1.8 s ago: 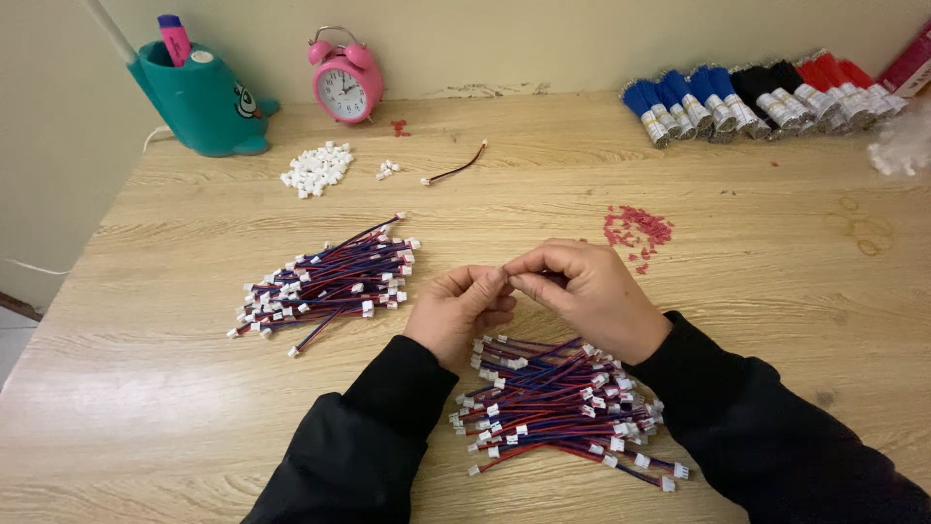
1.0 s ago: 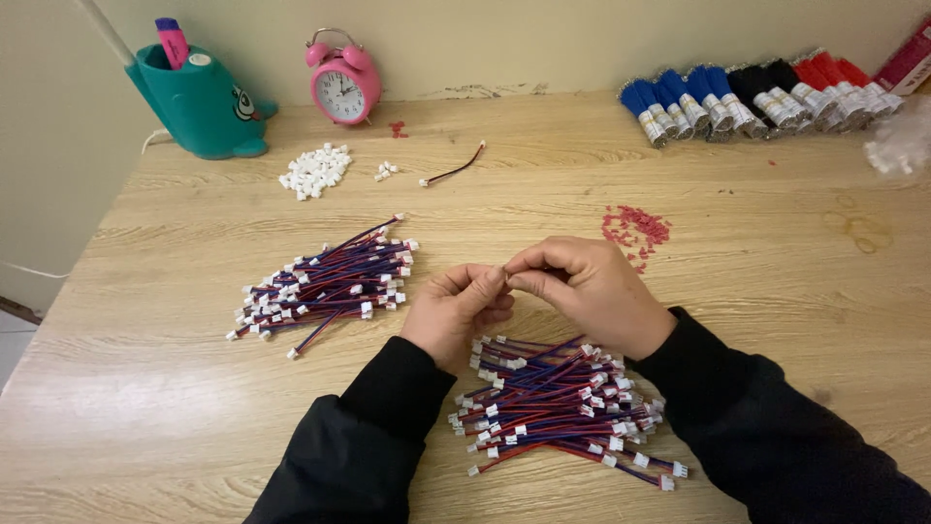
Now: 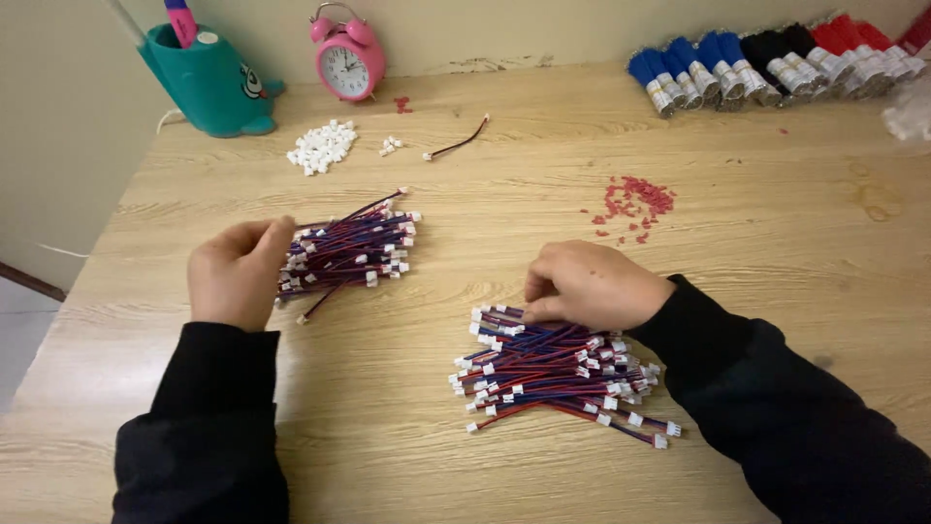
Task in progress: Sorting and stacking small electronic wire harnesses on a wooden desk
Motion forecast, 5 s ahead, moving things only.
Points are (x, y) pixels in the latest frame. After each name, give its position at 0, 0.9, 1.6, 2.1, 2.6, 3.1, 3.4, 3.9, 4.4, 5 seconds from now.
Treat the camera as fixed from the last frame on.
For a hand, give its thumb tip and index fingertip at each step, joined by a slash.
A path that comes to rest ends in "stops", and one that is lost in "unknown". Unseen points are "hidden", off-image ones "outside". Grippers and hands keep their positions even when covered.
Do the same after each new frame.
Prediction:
red and blue wire harness with white connectors: (541, 316) (515, 233) (521, 234) (522, 234) (521, 232) (525, 227) (541, 232) stops
red and blue wire harness with white connectors: hidden (586, 261) (624, 283) stops
left hand: (297, 223)/(287, 225) (478, 229)/(481, 225) (480, 228)/(481, 228) (482, 230)/(483, 228) (485, 228)/(488, 227) (490, 228)/(491, 228) (495, 230)/(491, 222) (500, 236)/(492, 220) (501, 238)/(495, 222) (498, 234)/(490, 216)
right hand: (527, 316)/(538, 304) (596, 248)/(615, 266) (582, 215)/(589, 211) (577, 202)/(588, 204) (539, 217)/(530, 208) (520, 234)/(516, 225) (511, 233)/(498, 220) (512, 235)/(499, 213) (512, 238)/(496, 215) (508, 231)/(504, 228)

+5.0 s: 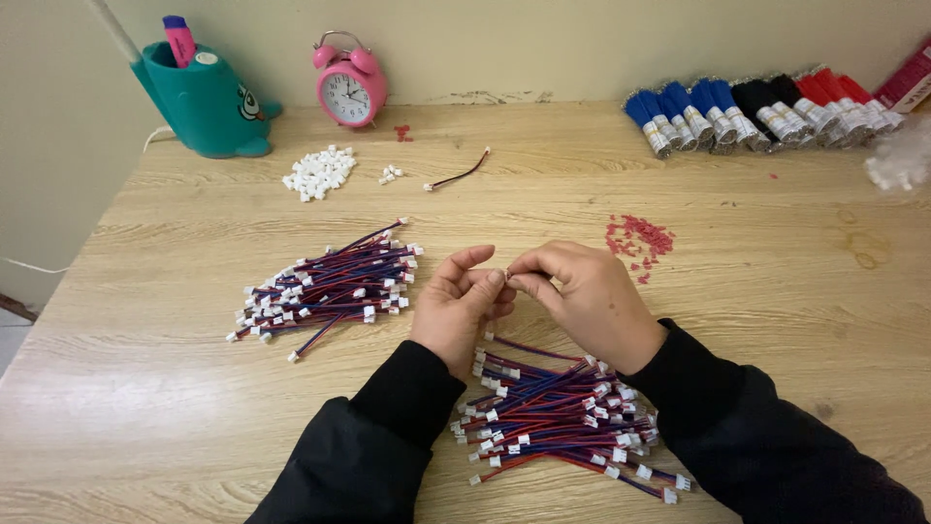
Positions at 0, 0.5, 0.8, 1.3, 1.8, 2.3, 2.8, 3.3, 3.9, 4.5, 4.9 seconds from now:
red and blue wire harness with white connectors: (550, 278) (549, 278) (553, 283) (335, 269) hidden hidden hidden hidden hidden hidden hidden
red and blue wire harness with white connectors: (538, 351) (538, 351) (538, 351) (541, 349) (544, 305) (540, 257) (535, 249) (536, 248) (536, 244) (538, 265) (556, 271)
left hand: (499, 274)/(490, 254) (495, 270)/(487, 249) (506, 279)/(500, 255) (317, 232)/(321, 215) (446, 275)/(443, 249) (507, 266)/(507, 252) (484, 259)/(486, 249) (482, 260)/(485, 250) (489, 265)/(487, 250) (498, 268)/(500, 259) (506, 273)/(499, 255)
right hand: (512, 275)/(509, 272) (518, 278)/(507, 276) (518, 288)/(514, 285) (533, 351)/(546, 340) (541, 307)/(552, 301) (565, 266)/(561, 257) (600, 273)/(606, 265) (602, 259)/(606, 258) (624, 208)/(628, 200) (526, 263)/(521, 256) (518, 272)/(521, 270)

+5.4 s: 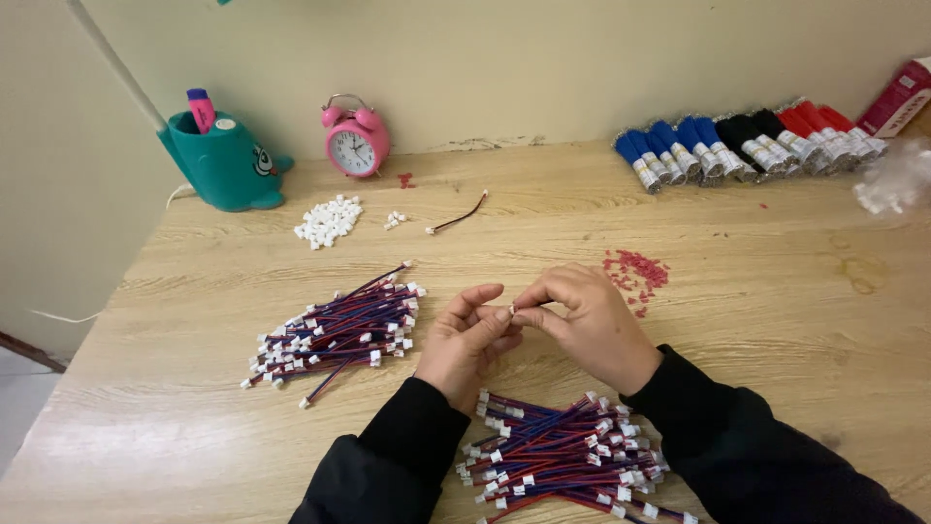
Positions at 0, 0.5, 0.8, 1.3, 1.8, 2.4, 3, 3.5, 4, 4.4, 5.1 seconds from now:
red and blue wire harness with white connectors: hidden hidden hidden (411, 381) (392, 378) (370, 376) (356, 382) stops
red and blue wire harness with white connectors: hidden hidden hidden (625, 365) (582, 332) (448, 342) (546, 306) (527, 293) (537, 307) (556, 306) (543, 314)
red and blue wire harness with white connectors: (553, 307) (555, 311) (561, 317) (334, 298) hidden hidden hidden hidden hidden hidden hidden
left hand: (506, 313)/(498, 291) (507, 315)/(497, 291) (516, 318)/(513, 297) (303, 304)/(301, 289) (522, 332)/(527, 321) (397, 359)/(404, 340) (502, 310)/(506, 298) (489, 310)/(496, 299) (493, 309)/(498, 301) (497, 313)/(495, 295) (504, 316)/(495, 292)
right hand: (511, 315)/(516, 312) (526, 315)/(516, 311) (527, 325)/(518, 317) (609, 362)/(622, 351) (569, 338)/(591, 338) (623, 316)/(624, 312) (598, 307)/(607, 304) (568, 293)/(556, 275) (513, 310)/(502, 296) (515, 318)/(505, 300) (509, 317)/(504, 311)

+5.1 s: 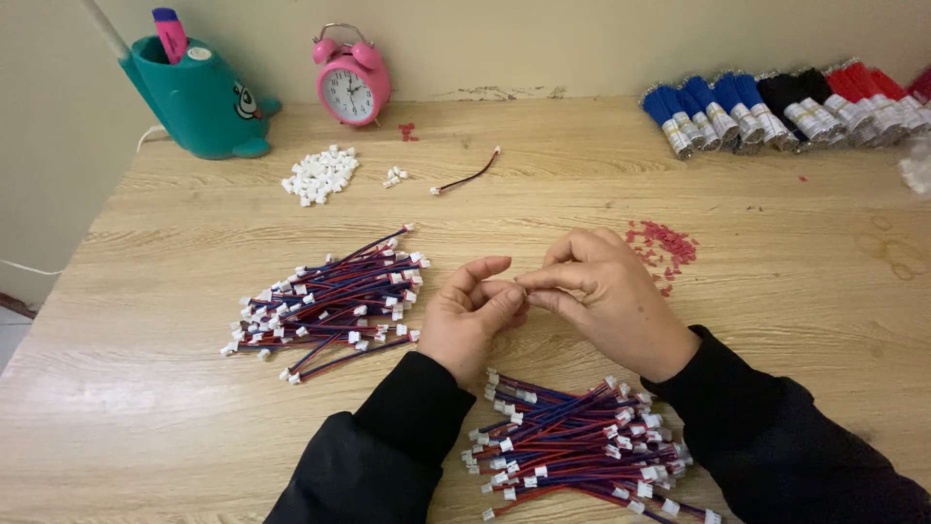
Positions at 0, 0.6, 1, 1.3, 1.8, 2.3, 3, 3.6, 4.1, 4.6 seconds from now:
red and blue wire harness with white connectors: (560, 290) (562, 293) (564, 291) (564, 296) (312, 308) (334, 334) stops
red and blue wire harness with white connectors: hidden hidden hidden hidden (556, 407) (567, 398) (569, 303) (573, 285) (553, 254) (556, 258)
left hand: (516, 290)/(506, 262) (512, 291)/(500, 261) (518, 296)/(506, 263) (517, 297)/(508, 260) (275, 295)/(270, 273) (506, 315)/(514, 298) (530, 317)/(530, 307) (522, 298)/(529, 284) (492, 282)/(495, 268) (492, 282)/(495, 269)
right hand: (527, 293)/(522, 287) (523, 291)/(522, 294) (537, 297)/(528, 292) (535, 301)/(522, 298) (554, 415)/(569, 390) (565, 396)/(581, 390) (608, 288)/(607, 294) (610, 270)/(600, 281) (636, 264)/(635, 256) (617, 272)/(614, 266)

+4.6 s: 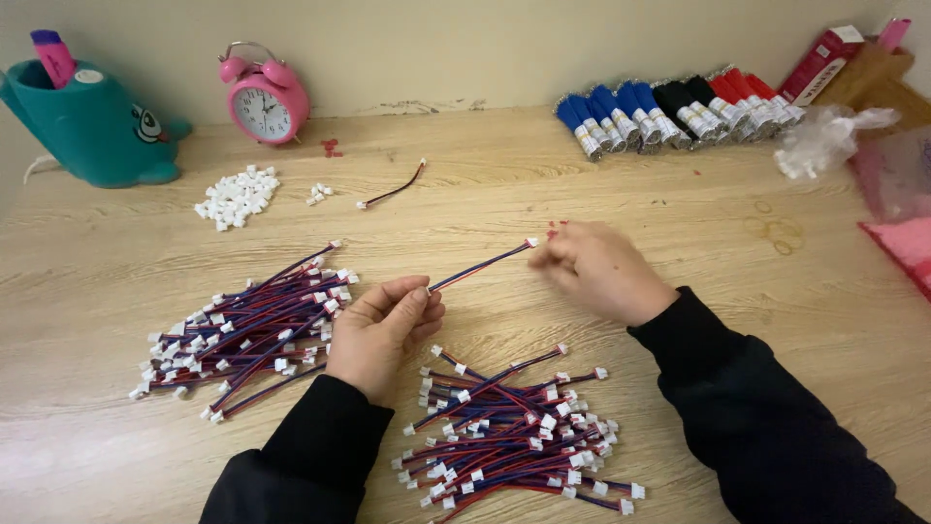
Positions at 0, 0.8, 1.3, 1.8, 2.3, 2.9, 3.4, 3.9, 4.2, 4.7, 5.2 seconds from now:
red and blue wire harness with white connectors: (482, 265) (481, 270) (473, 264) (467, 274) (474, 294) (480, 284) (490, 291) (488, 289) (490, 295) (493, 301) (408, 274)
left hand: (422, 294)/(424, 280) (421, 295)/(426, 281) (413, 288)/(418, 277) (423, 290)/(427, 278) (427, 291)/(431, 280) (433, 295)/(424, 275) (444, 300)/(435, 276) (443, 301)/(433, 273) (444, 303)/(435, 272) (449, 307)/(441, 273) (337, 283)/(326, 245)
right hand: (540, 273)/(538, 267) (525, 298)/(528, 291) (544, 244)/(545, 239) (487, 291)/(480, 271) (469, 282)/(465, 278) (461, 308)/(457, 285) (458, 300)/(452, 296) (454, 305)/(454, 296) (451, 305)/(448, 304) (465, 313)/(458, 309) (481, 315)/(473, 305)

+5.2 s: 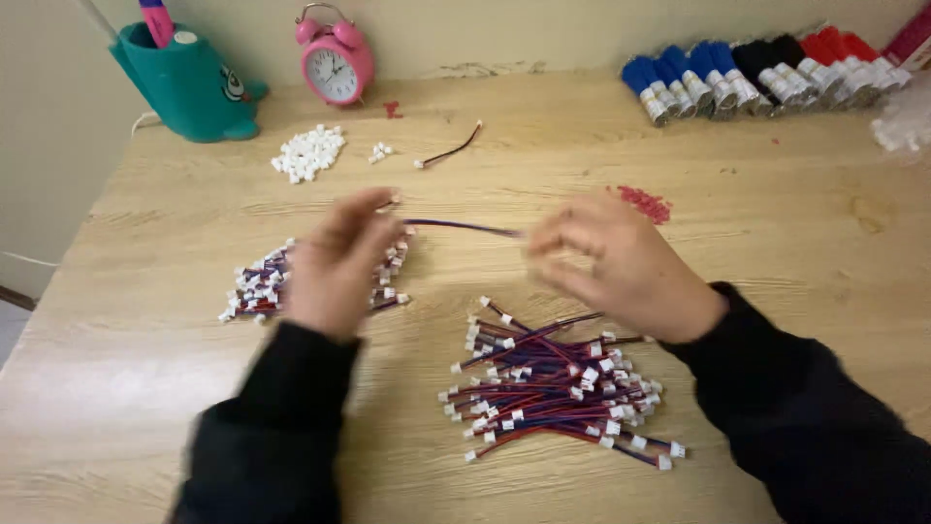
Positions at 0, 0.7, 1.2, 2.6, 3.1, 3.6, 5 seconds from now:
red and blue wire harness with white connectors: hidden (552, 282) (532, 217) (531, 218) (533, 218) (526, 215) (540, 225)
left hand: (397, 230)/(389, 193) (517, 283)/(521, 270) (475, 244)/(479, 236) (477, 244)/(480, 237) (477, 244)/(481, 237) (474, 241)/(476, 233) (481, 245)/(483, 237)
right hand: (531, 262)/(524, 252) (565, 288)/(570, 286) (607, 247)/(603, 244) (596, 242)/(599, 237) (562, 249)/(571, 249) (592, 220)/(594, 218) (514, 326)/(526, 319)

